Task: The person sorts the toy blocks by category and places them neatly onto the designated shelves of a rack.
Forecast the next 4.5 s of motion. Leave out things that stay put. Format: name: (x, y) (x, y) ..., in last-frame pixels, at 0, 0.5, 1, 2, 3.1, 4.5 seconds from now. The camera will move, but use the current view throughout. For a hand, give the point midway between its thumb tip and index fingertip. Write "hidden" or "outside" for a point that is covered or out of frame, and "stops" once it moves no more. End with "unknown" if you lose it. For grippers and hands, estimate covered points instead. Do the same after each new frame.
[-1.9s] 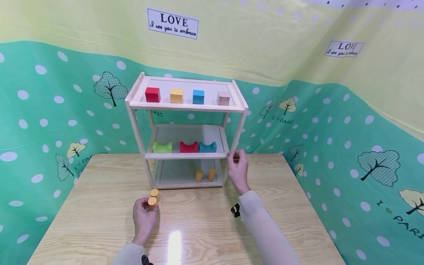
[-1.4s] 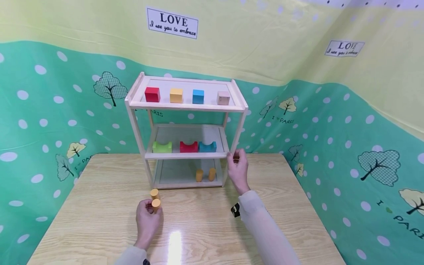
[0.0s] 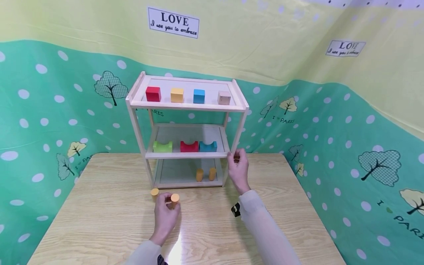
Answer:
orange cylinder block: (175, 200) (180, 192) (184, 182) (187, 175) stops
left hand: (172, 202) (177, 194) (181, 184) (184, 176) (183, 175) (180, 178)

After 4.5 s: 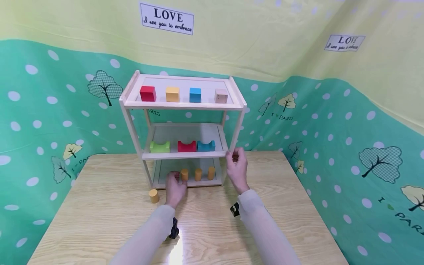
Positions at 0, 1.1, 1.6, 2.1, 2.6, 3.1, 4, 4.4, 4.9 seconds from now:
left hand: (179, 178) (179, 189) (176, 195) (174, 199) (170, 203) (162, 206) (150, 203) stops

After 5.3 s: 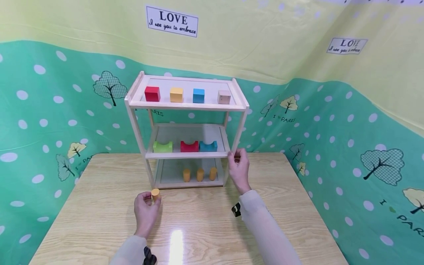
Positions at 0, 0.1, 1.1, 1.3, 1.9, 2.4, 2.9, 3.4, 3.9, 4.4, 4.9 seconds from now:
orange cylinder block: (155, 195) (155, 195) (156, 194) (156, 194) (156, 194) (158, 195) (161, 192) (163, 188) (166, 183) (168, 180) (170, 177)
left hand: (150, 198) (151, 197) (152, 195) (152, 195) (152, 196) (155, 196) (157, 194) (160, 189) (163, 184) (165, 181) (167, 179)

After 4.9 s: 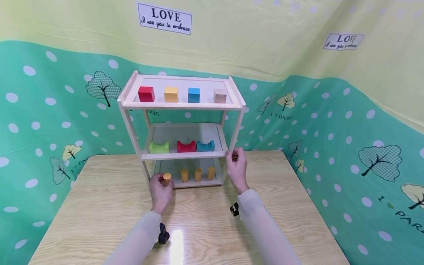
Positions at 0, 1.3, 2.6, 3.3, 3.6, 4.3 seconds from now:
left hand: (164, 179) (165, 177) (164, 178) (163, 184) (162, 188) (146, 188)

